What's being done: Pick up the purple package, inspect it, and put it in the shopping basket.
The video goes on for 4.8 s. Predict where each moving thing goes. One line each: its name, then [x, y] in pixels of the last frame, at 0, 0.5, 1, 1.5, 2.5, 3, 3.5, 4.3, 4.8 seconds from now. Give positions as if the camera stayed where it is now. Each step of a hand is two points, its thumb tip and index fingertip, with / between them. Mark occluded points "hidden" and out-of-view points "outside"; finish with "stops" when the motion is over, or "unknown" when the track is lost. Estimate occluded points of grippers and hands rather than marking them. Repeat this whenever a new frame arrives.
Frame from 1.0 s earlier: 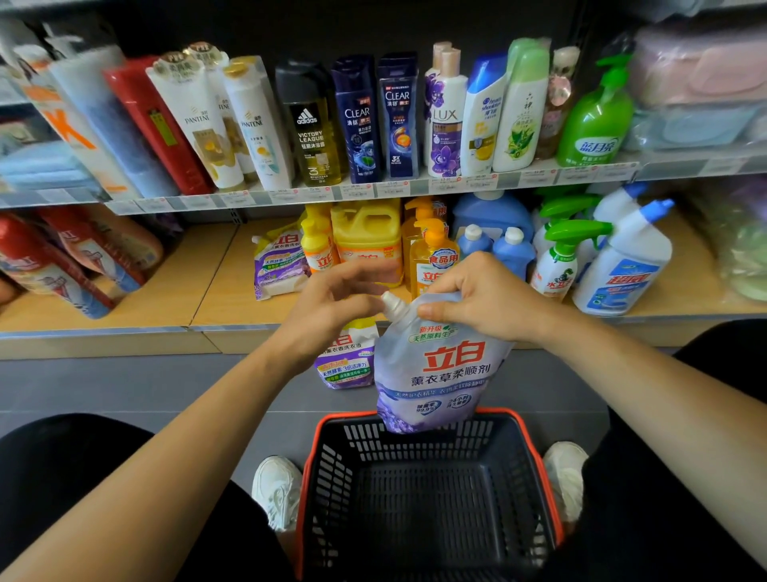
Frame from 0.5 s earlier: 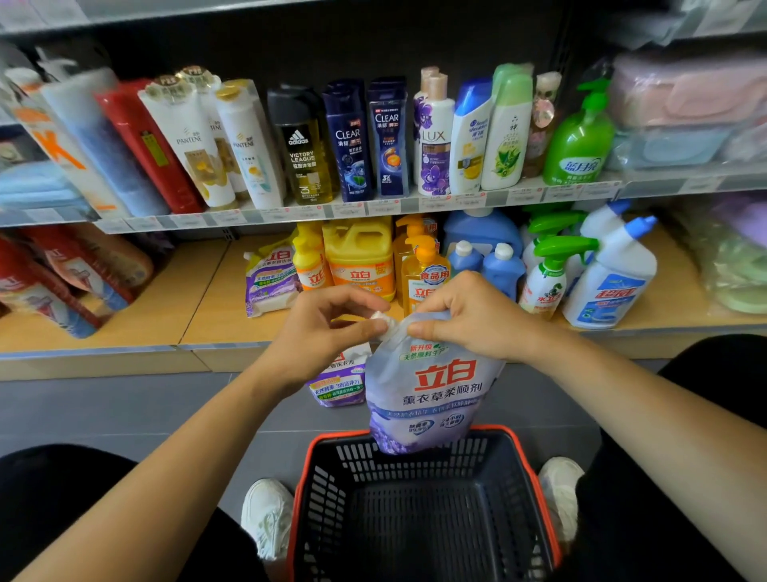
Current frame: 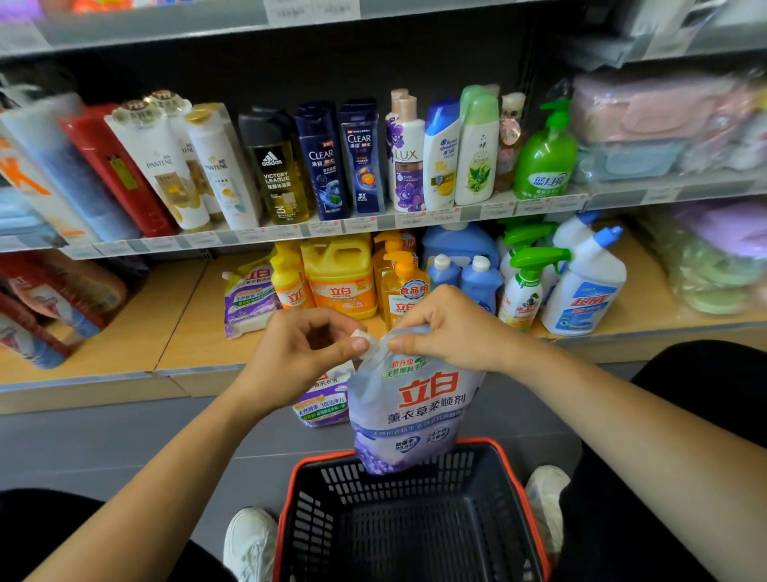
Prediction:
pale lavender fabric softener pouch: [411, 402] [416, 394] [430, 375] [430, 363] [371, 479] [371, 479] [371, 479] hidden hidden
purple and white detergent pouch with yellow top: [324, 396] [324, 396] [324, 396] [324, 396] [293, 370] [220, 337] [179, 300] [123, 319] [128, 314]
purple and white detergent pouch with yellow top: [252, 296] [252, 296] [252, 296] [252, 296] [252, 296] [252, 296] [238, 296] [217, 296] [205, 305]
left hand: [363, 343]/[363, 333] [374, 327]/[367, 328] [366, 334]/[373, 317] [345, 399]/[347, 386] [283, 380]/[264, 378] [214, 330]/[211, 338] [174, 285]/[169, 298] [225, 322]/[222, 323] [204, 296]/[195, 308]
right hand: [390, 337]/[390, 342] [396, 326]/[390, 327] [421, 300]/[412, 293] [478, 295]/[473, 305] [324, 369]/[329, 344] [270, 314]/[276, 323] [225, 274]/[238, 278] [218, 281]/[220, 267] [208, 280]/[205, 259]

